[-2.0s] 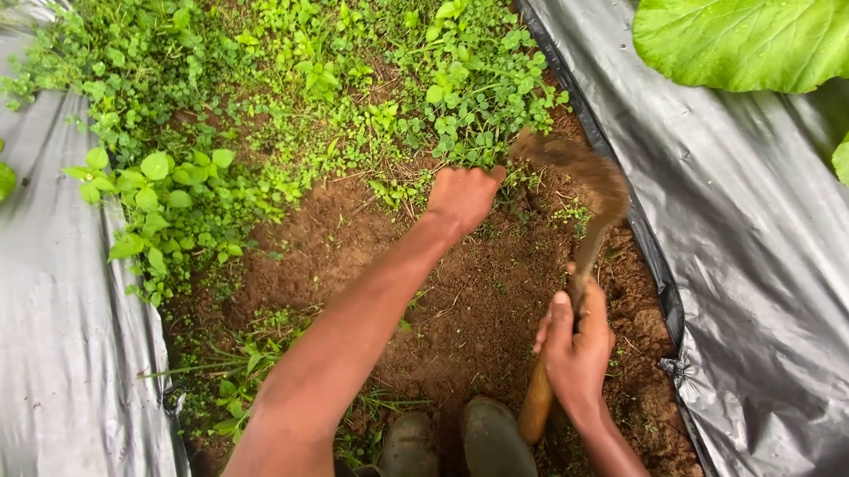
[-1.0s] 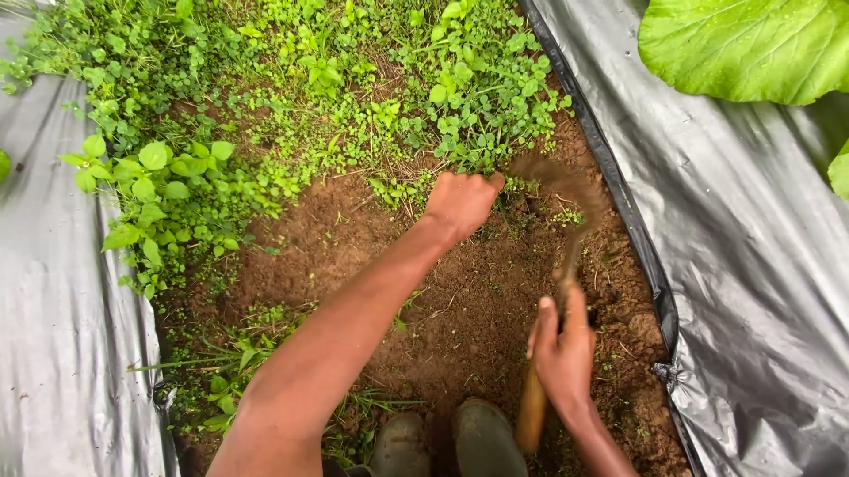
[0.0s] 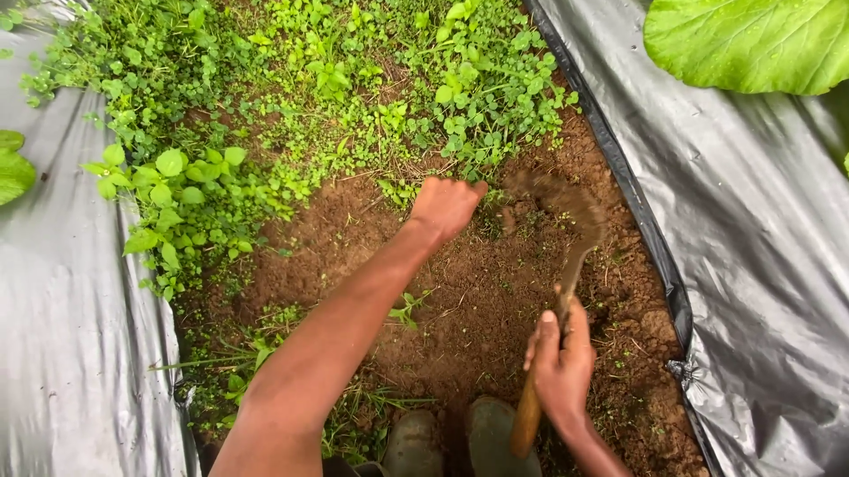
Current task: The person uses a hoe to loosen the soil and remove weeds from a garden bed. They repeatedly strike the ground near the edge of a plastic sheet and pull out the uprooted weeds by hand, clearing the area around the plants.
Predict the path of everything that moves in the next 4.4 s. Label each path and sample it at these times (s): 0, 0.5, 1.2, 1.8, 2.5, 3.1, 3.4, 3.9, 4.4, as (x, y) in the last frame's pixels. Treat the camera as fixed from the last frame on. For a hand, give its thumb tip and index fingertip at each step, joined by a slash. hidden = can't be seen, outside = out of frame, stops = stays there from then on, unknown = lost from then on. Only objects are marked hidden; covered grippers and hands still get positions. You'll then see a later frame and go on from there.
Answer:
curved sickle-like hoe with wooden handle: (569, 281) (612, 277) (596, 270) (585, 270) (628, 278) (676, 275) (687, 277) (662, 274) (597, 271)
left hand: (452, 201)/(470, 193) (431, 195)/(449, 183) (532, 211)/(513, 175) (498, 185)/(514, 182) (494, 174)/(499, 169) (554, 180)/(540, 174) (537, 183)/(545, 181) (455, 180)/(457, 189) (493, 209)/(474, 206)
right hand: (548, 319)/(552, 290) (583, 306)/(595, 279) (568, 307)/(572, 292) (560, 306)/(572, 277) (595, 315)/(604, 291) (638, 310)/(657, 279) (645, 312)/(666, 283) (626, 313)/(639, 285) (576, 300)/(583, 274)

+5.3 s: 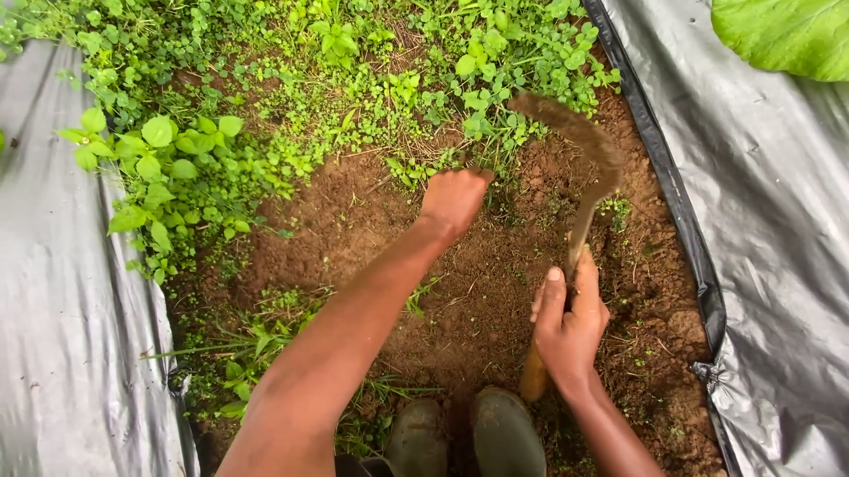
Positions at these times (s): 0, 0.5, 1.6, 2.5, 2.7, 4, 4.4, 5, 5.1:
curved sickle-like hoe with wooden handle: (577, 241) (591, 255) (596, 252) (593, 243) (590, 247) (589, 265) (614, 264) (615, 256) (615, 256)
thin-bladed grass tuft: hidden hidden hidden hidden hidden (468, 274) (481, 307) stops
left hand: (472, 197)/(474, 197) (455, 210)/(470, 203) (494, 177)/(508, 137) (476, 176)/(499, 166) (477, 175)/(499, 158) (479, 295)/(441, 287) (508, 186)/(506, 160) (499, 178)/(512, 182) (499, 179)/(508, 182)
right hand: (556, 277)/(574, 239) (568, 290)/(575, 262) (581, 281)/(589, 252) (563, 279)/(567, 251) (567, 285)/(576, 254) (568, 300)/(577, 268) (585, 300)/(598, 271) (589, 293)/(599, 266) (589, 292)/(599, 264)

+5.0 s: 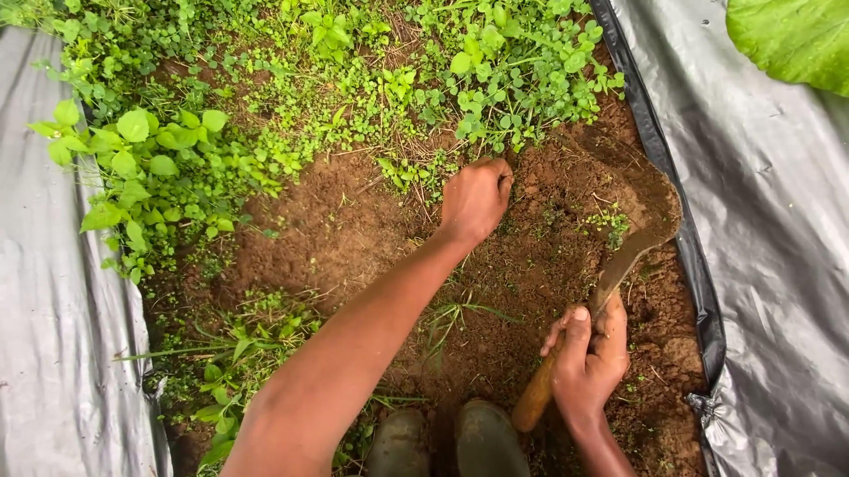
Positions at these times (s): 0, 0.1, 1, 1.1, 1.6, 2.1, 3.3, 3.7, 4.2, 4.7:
curved sickle-like hoe with wooden handle: (610, 276) (610, 275) (626, 284) (643, 287) outside outside (476, 311) (456, 314) (395, 343) (507, 285)
small broad-leaved weed sprig: (401, 316) (401, 316) (401, 316) (401, 316) (401, 316) (401, 316) (401, 316) (401, 316) (380, 325) (354, 317)
left hand: (494, 182)/(508, 188) (494, 184)/(504, 187) (424, 281)/(411, 290) (479, 250)/(475, 231) (579, 225)/(618, 206) (568, 207)/(604, 220) (392, 255)/(392, 244) (389, 273)/(393, 255) (361, 275)/(367, 262) (454, 358)/(465, 325)
right hand: (581, 313)/(592, 285) (581, 313)/(593, 283) (589, 317)/(606, 289) (602, 320)/(627, 287) (824, 382)/outside (803, 353)/outside (462, 337)/(458, 318) (445, 340)/(439, 320) (396, 370)/(386, 357) (500, 313)/(493, 292)

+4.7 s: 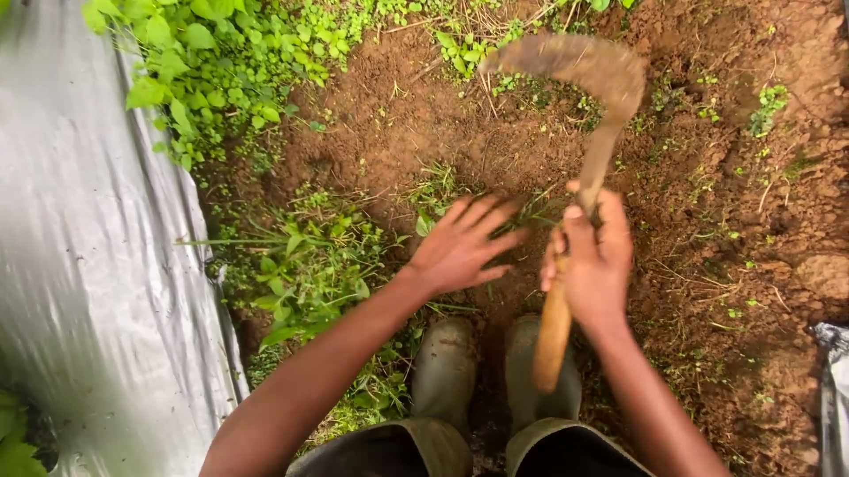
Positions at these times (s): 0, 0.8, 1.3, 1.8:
curved sickle-like hoe with wooden handle: (589, 179) (608, 186) (547, 197) (528, 198)
left hand: (510, 267)/(527, 232) (390, 169)/(378, 130) (347, 199)/(332, 206) (353, 192)/(332, 181)
right hand: (576, 213)/(570, 188) (591, 215)/(588, 194) (534, 230)/(531, 204) (530, 223)/(518, 204)

